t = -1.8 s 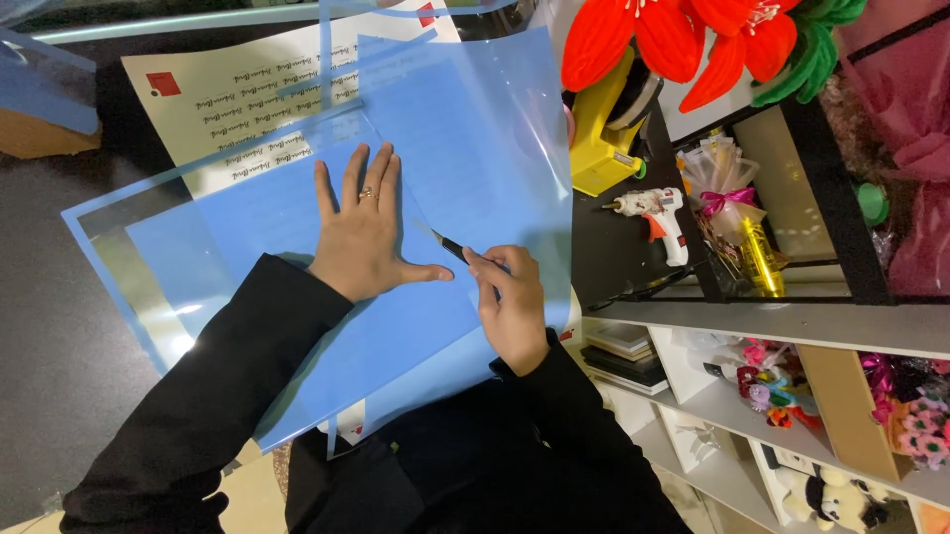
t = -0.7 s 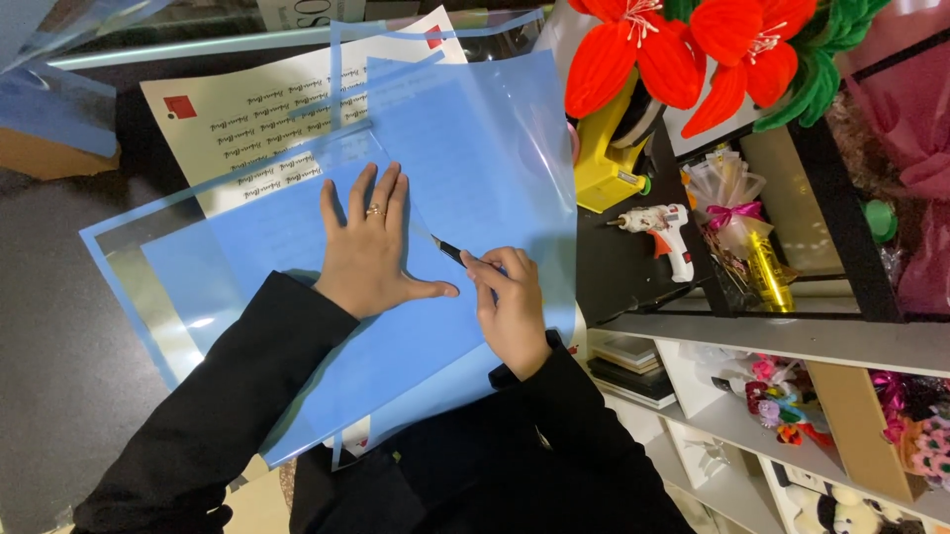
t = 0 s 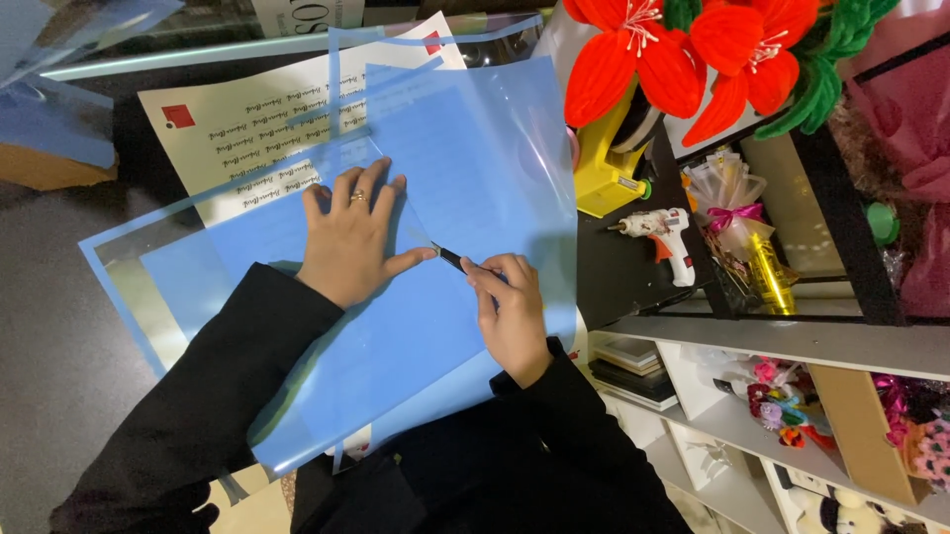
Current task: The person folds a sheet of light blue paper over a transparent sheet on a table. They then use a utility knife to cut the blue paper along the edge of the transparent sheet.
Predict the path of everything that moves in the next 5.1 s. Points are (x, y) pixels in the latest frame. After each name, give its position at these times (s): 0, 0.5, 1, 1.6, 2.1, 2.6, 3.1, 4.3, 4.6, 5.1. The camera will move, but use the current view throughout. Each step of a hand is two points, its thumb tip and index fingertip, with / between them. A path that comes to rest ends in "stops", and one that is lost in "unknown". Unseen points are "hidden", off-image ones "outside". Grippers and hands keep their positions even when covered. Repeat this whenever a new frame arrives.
black and yellow utility knife: (454, 260) (452, 250) (443, 234) (442, 230) (445, 230) (436, 222) (429, 212) (415, 178) (409, 173) (407, 163)
left hand: (433, 253)/(396, 185) (437, 255)/(384, 163) (433, 255)/(381, 159) (434, 247)/(383, 160) (413, 224)/(376, 151) (414, 223)/(372, 146) (414, 223)/(373, 145) (414, 221)/(367, 149) stops
right hand: (475, 282)/(461, 268) (474, 270)/(462, 252) (467, 254)/(455, 238) (463, 250)/(460, 228) (464, 254)/(452, 242) (462, 240)/(447, 225) (456, 232)/(439, 221) (441, 198)/(425, 186) (436, 194)/(420, 182) (435, 182)/(417, 171)

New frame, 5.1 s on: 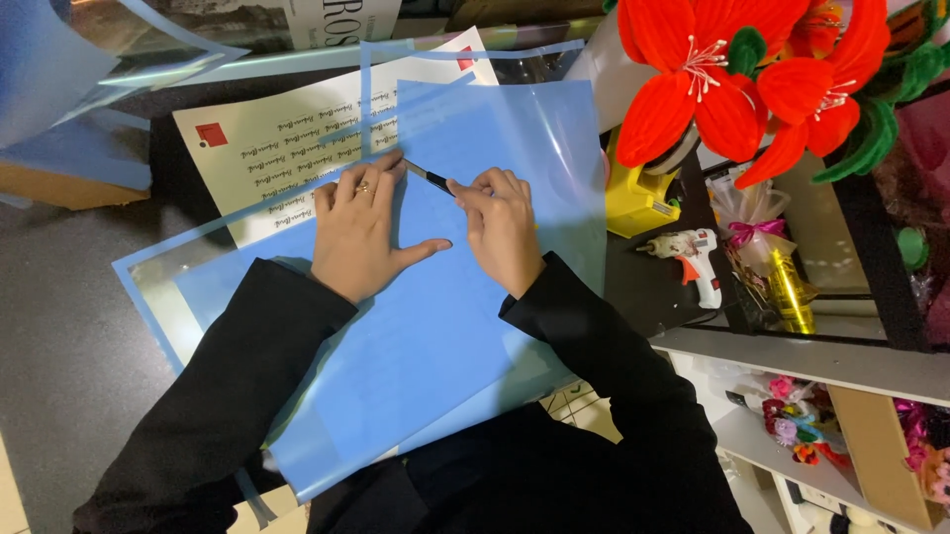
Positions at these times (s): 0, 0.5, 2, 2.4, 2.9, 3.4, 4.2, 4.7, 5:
black and yellow utility knife: (441, 182) (462, 158) (500, 180) stops
light blue paper with clear bordered sheet: (335, 326) (335, 327) (376, 397) (366, 339) (408, 456) (373, 440) (417, 362) (288, 416) (280, 370)
left hand: (448, 242)/(401, 175) (447, 243)/(391, 169) (405, 313)/(435, 248) (308, 207)/(305, 204) outside (197, 470)/(198, 446) (506, 475)/(476, 411) outside/(243, 514) (330, 481)/(374, 425)
right hand: (467, 201)/(449, 189) (479, 183)/(469, 166) (460, 359)/(492, 270) (555, 331)/(553, 325) outside (522, 443)/(498, 441) (534, 377)/(565, 324) (445, 401)/(477, 339) (463, 386)/(494, 324)

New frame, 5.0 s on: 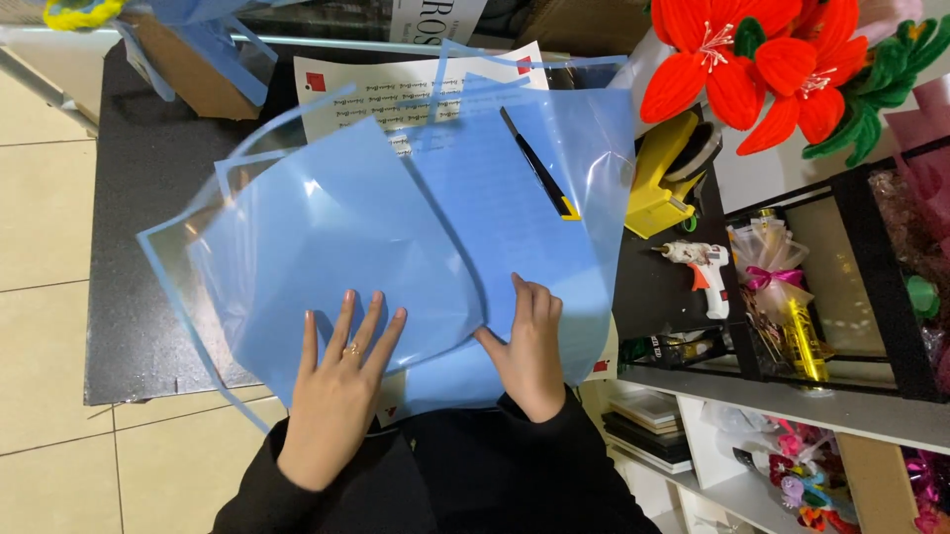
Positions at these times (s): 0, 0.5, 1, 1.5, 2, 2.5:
light blue paper with clear bordered sheet: (334, 252) (308, 280) (295, 277) (292, 281) (301, 274) (301, 274)
light blue paper with clear bordered sheet: (445, 245) (436, 243) (519, 222) (479, 260) stops
left hand: (350, 366)/(401, 312) (334, 374)/(379, 317) (352, 386)/(384, 328) (342, 406)/(365, 329) (278, 389)/(308, 330) (420, 139)/(408, 96)
right hand: (477, 329)/(514, 275) (520, 289)/(527, 296) (503, 384)/(469, 352) (386, 376)/(368, 330) (543, 200)/(532, 172) (544, 187)/(536, 162)

